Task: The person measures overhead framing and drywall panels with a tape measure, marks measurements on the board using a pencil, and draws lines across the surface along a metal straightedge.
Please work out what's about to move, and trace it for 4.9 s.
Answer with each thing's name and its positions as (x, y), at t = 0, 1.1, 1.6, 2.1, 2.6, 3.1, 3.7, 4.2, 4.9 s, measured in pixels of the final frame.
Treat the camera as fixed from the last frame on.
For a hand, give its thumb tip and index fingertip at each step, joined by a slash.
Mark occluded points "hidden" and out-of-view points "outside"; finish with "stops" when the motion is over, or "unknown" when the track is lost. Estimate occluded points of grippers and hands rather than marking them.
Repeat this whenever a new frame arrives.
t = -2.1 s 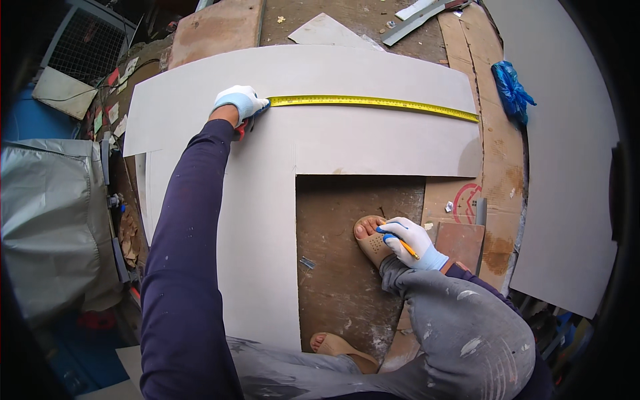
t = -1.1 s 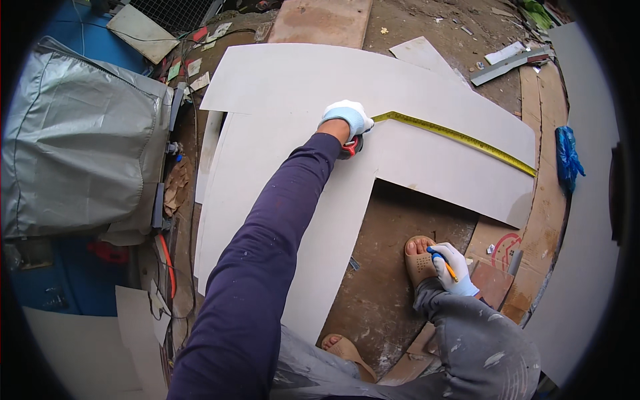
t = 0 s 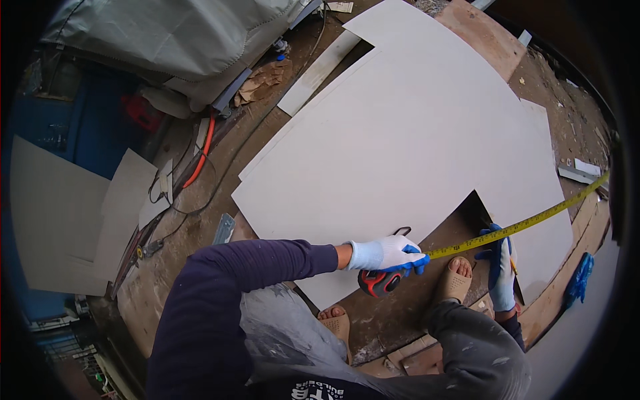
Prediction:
red and black tape measure with yellow blade: (380, 282) (408, 266) (371, 234) (359, 251) (269, 209) (267, 193) (278, 182) (279, 183) (276, 169)
orange pencil: (513, 264) (448, 255) (463, 235) (479, 203) (550, 146) (451, 175) (439, 201) stops
left hand: (426, 259)/(418, 272) (426, 212)/(433, 225) (387, 184)/(393, 198) (385, 206)/(394, 217) (290, 179)/(292, 191) (287, 160)/(284, 176) (297, 148)/(295, 164) (297, 150)/(294, 166) (295, 137)/(291, 152)
right hand: (506, 241)/(494, 226) (422, 235)/(408, 230) (441, 211)/(432, 205) (443, 189)/(433, 200) (524, 133)/(520, 135) (429, 166)/(427, 169) (418, 196)/(417, 199) stops

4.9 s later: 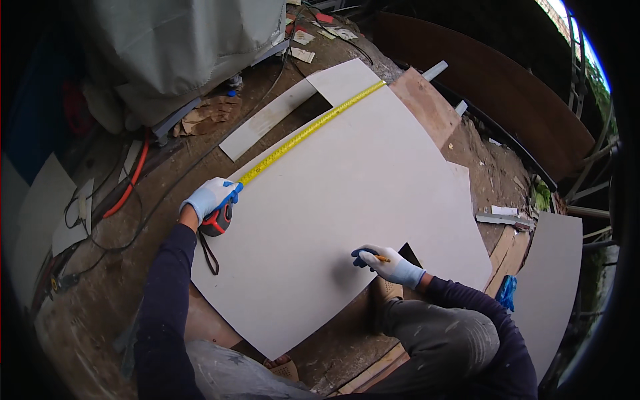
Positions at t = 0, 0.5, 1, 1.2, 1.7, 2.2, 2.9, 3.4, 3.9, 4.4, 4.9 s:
orange pencil: (380, 258) (379, 258) (383, 254) (386, 236) (352, 171) (290, 161) (283, 172) (263, 182) stops
left hand: (239, 187)/(232, 201) (234, 188)/(226, 204) (233, 188)/(226, 199) (232, 187)/(222, 197) (230, 186)/(220, 200) (232, 186)/(223, 201) (228, 190)/(217, 206) stops
right hand: (361, 255)/(356, 257) (361, 255)/(356, 257) (363, 252)/(356, 254) (367, 227)/(357, 226) (336, 168)/(330, 167) (274, 166)/(273, 162) (269, 177)/(269, 174) (249, 188)/(249, 181) stops

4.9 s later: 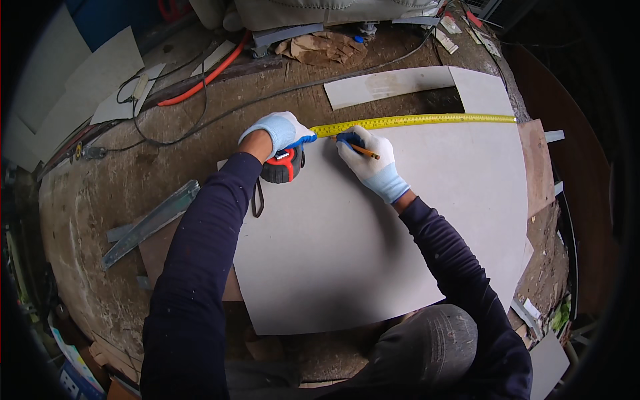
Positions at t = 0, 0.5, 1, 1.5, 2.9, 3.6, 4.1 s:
red and black tape measure with yellow blade: (282, 165) (280, 165) (277, 167) (283, 244) (402, 327) (401, 371) (365, 391)
orange pencil: (359, 150) (359, 151) (393, 151) (399, 215) (427, 317) (412, 362) (373, 374)
left hand: (311, 136)/(292, 146) (310, 137)/(291, 147) (319, 146)/(296, 157) (331, 218)/(312, 228) (387, 301)/(395, 300) (339, 176)/(340, 189) (345, 238)/(328, 250)
right hand: (341, 147)/(346, 142) (340, 147)/(346, 142) (376, 138)/(372, 130) (380, 206)/(376, 188) (414, 313)/(415, 301) (397, 362)/(391, 355) (362, 381)/(358, 375)

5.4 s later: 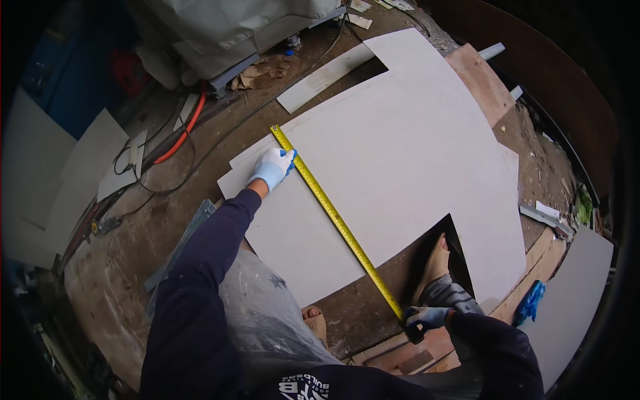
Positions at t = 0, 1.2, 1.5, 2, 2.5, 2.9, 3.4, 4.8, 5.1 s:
red and black tape measure with yellow blade: (413, 327) (405, 322) (403, 323) (391, 323) (384, 323) (386, 322) (379, 321) (314, 180) (314, 180)
orange pencil: hidden hidden hidden hidden (397, 281) (375, 222) (367, 227) (357, 234) (353, 238)
left hand: (295, 152)/(290, 166) (302, 154)/(277, 121) stops
right hand: (408, 328)/(408, 328) (404, 324)/(405, 314) (400, 324)/(403, 313) (396, 320)/(400, 314) (384, 286)/(380, 283) (365, 216)/(365, 212) (359, 220)/(361, 214) (346, 227)/(348, 223) (342, 228)/(345, 224)

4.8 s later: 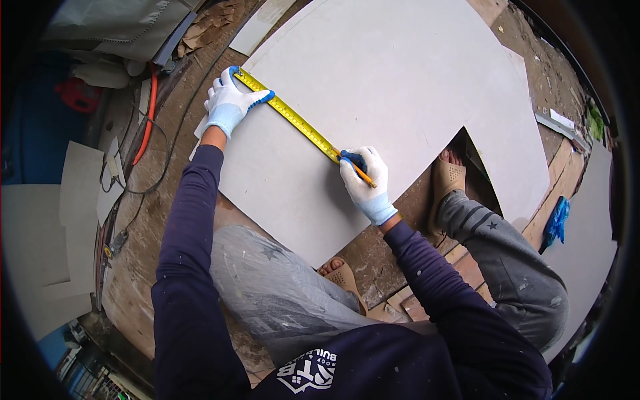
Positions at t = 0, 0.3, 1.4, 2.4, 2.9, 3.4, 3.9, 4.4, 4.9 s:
red and black tape measure with yellow blade: (295, 119) (295, 119) (304, 126) (305, 127) (305, 127) (414, 269) (411, 271) (396, 260) (389, 230)
orange pencil: (359, 171) (356, 176) (344, 179) (345, 179) (343, 180) (427, 223) (421, 244) (434, 245) (459, 170)
right hand: (344, 165)/(346, 159) (340, 168)/(342, 162) (332, 171)/(337, 163) (332, 172)/(335, 163) (332, 172)/(335, 163) (409, 227)/(420, 211) (413, 242)/(415, 235) (425, 247)/(422, 238) (440, 159)/(431, 154)

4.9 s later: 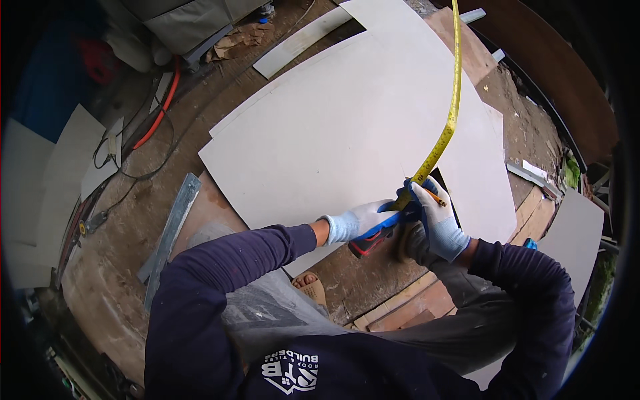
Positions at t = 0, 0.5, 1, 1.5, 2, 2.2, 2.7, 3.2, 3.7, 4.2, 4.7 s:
red and black tape measure with yellow blade: (368, 240) (294, 233) (282, 222) (303, 214) (300, 222) (289, 220) (291, 218) (292, 216) (296, 219) stops
orange pencil: (431, 194) (469, 125) (467, 113) (459, 125) (413, 132) (403, 148) (381, 167) (374, 180) (374, 165) (359, 163) (357, 161)
left hand: (403, 217)/(399, 219) (323, 214)/(323, 223) (308, 198)/(304, 213) (326, 184)/(323, 198) (321, 189)/(312, 201) (313, 187)/(301, 202) (311, 184)/(294, 197) (312, 185)/(295, 198) (315, 189)/(297, 202) (316, 193)/(299, 208) (310, 196)/(301, 206)
right hand: (416, 184)/(409, 180) (453, 106)/(446, 112) (458, 96)/(452, 105) (456, 111)/(449, 107) (408, 125)/(396, 118) (390, 146)/(382, 140) (366, 175)/(360, 165) (363, 189)/(357, 179) (357, 176)/(352, 167) (347, 172)/(344, 167) (345, 171)/(342, 167)

